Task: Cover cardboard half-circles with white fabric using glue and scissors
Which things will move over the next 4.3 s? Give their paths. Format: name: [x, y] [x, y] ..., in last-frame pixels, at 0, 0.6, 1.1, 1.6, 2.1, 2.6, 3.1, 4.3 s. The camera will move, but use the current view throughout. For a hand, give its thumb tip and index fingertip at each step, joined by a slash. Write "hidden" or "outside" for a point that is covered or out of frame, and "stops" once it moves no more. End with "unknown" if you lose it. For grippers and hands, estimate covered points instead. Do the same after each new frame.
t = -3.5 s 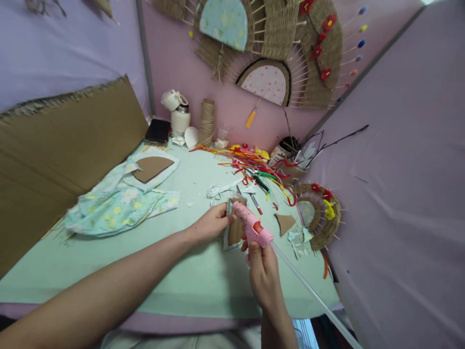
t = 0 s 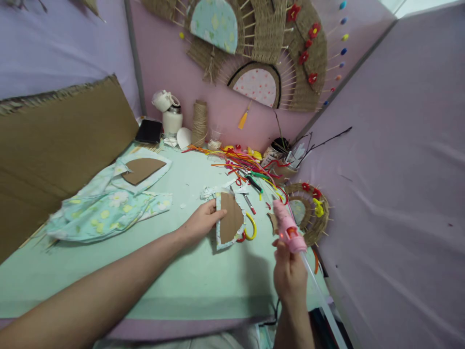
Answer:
fabric-wrapped cardboard half-circle: [230, 220] [228, 220] [230, 226] [226, 227] [220, 229] [220, 242] [219, 244] [222, 234]
left hand: [230, 210]/[231, 205] [232, 211]/[234, 206] [234, 218]/[237, 215] [232, 217]/[234, 217] [229, 218]/[228, 219] [229, 236]/[233, 236] [226, 235]/[227, 238] [229, 224]/[229, 224]
right hand: [282, 240]/[273, 237] [278, 218]/[276, 205] [236, 225]/[228, 200] [242, 226]/[232, 195] [258, 217]/[243, 190] [241, 203]/[230, 215] [232, 214]/[234, 223] [236, 207]/[234, 217]

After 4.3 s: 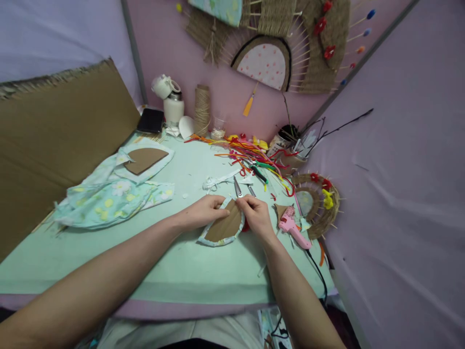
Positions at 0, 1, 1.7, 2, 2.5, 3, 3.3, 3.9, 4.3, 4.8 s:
fabric-wrapped cardboard half-circle: [223, 224] [226, 223] [226, 209] [226, 210] [224, 204] [224, 226] [221, 229] [234, 198] [239, 186] [242, 177]
left hand: [230, 214]/[230, 215] [233, 213]/[232, 212] [231, 198]/[230, 195] [231, 197]/[231, 194] [228, 191]/[227, 188] [233, 199]/[224, 207] [232, 201]/[228, 208] [230, 193]/[234, 194] [214, 191]/[230, 182] [215, 188]/[216, 161]
right hand: [238, 198]/[236, 208] [237, 198]/[239, 208] [246, 193]/[245, 210] [242, 195]/[247, 211] [239, 198]/[243, 214] [234, 202]/[237, 211] [232, 204]/[235, 213] [251, 192]/[247, 195] [262, 187]/[253, 188] [259, 189]/[258, 194]

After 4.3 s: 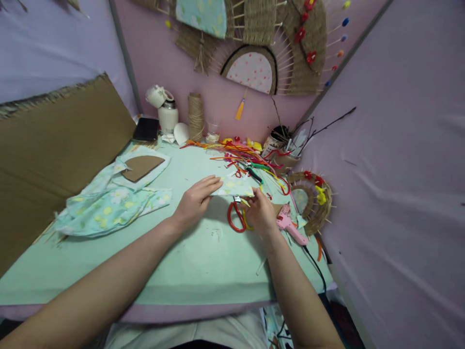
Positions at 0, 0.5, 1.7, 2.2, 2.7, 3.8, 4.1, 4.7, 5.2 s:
fabric-wrapped cardboard half-circle: [234, 187] [237, 178] [217, 199] [227, 195] [229, 191] [215, 168] [191, 166] [192, 173] [191, 178]
left hand: [210, 194]/[225, 184] [210, 191]/[210, 165] [216, 189]/[218, 186] [222, 203]/[225, 195] [221, 197]/[220, 189] [193, 174]/[195, 174] [174, 168]/[173, 163] [205, 168]/[199, 157] [206, 170]/[199, 160]
right hand: [256, 187]/[248, 188] [253, 189]/[253, 195] [235, 201]/[234, 205] [243, 197]/[242, 198] [243, 194]/[242, 196] [252, 185]/[246, 188] [251, 186]/[243, 190] [241, 191]/[235, 197] [238, 196]/[233, 198]

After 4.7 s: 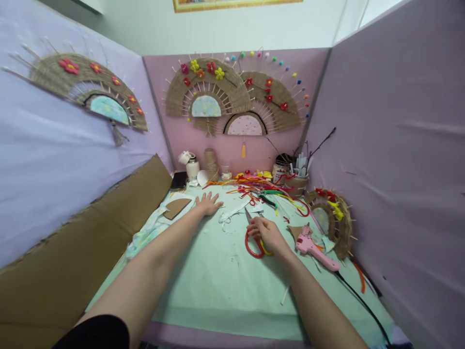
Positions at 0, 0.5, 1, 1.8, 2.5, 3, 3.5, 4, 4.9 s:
cardboard half-circle on loose white fabric: [177, 207] [177, 207] [181, 204] [184, 187] [233, 222] [234, 252] [208, 200] [206, 203] [198, 198]
scissors with red and yellow handles: [254, 237] [254, 237] [254, 237] [254, 237] [254, 237] [254, 235] [254, 233] [254, 233] [241, 242]
left hand: [224, 200]/[219, 192] [225, 202]/[219, 194] [197, 190]/[189, 186] [171, 174]/[176, 172] [216, 208]/[227, 208] [222, 213]/[241, 233] [203, 208]/[209, 198] [201, 207]/[206, 195] [195, 206]/[198, 193]
right hand: [252, 215]/[249, 222] [249, 219]/[248, 222] [246, 222]/[245, 224] [243, 226]/[244, 227] [251, 221]/[247, 219] [251, 236]/[244, 221] [255, 219]/[259, 222] [258, 240]/[259, 232] [249, 242]/[230, 244]

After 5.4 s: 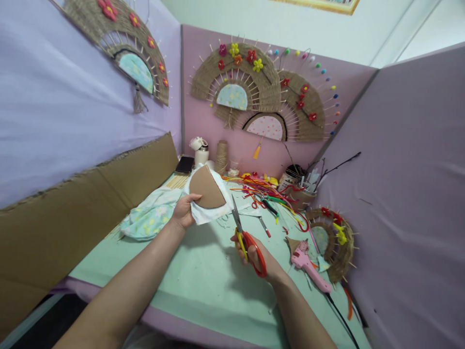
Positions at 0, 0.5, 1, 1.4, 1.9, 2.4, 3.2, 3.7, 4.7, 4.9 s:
cardboard half-circle on loose white fabric: [208, 190] [207, 190] [206, 191] [206, 190] [206, 190] [206, 190] [212, 196] stops
left hand: [202, 197]/[208, 184] [200, 198]/[208, 184] [199, 198]/[207, 186] [199, 198]/[206, 184] [198, 197]/[206, 183] [199, 197]/[206, 184] [204, 203]/[215, 190] stops

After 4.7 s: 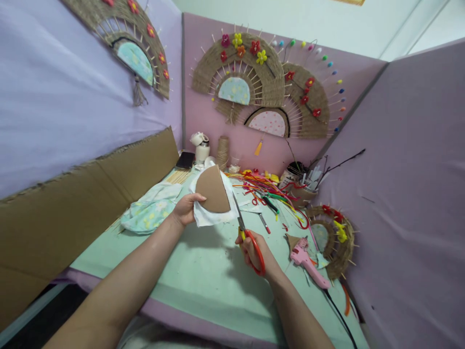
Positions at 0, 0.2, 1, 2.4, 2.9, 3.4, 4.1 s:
cardboard half-circle on loose white fabric: [214, 193] [214, 193] [218, 198] [224, 204] [226, 208] [227, 208] [227, 214]
left hand: [205, 200]/[217, 188] [205, 200]/[217, 188] [210, 205]/[223, 193] [217, 208]/[228, 200] [219, 211]/[231, 205] [220, 212]/[232, 206] [221, 217]/[233, 209]
right hand: [245, 235]/[236, 242] [245, 234]/[236, 242] [246, 234]/[238, 241] [251, 233]/[241, 242] [253, 232]/[246, 244] stops

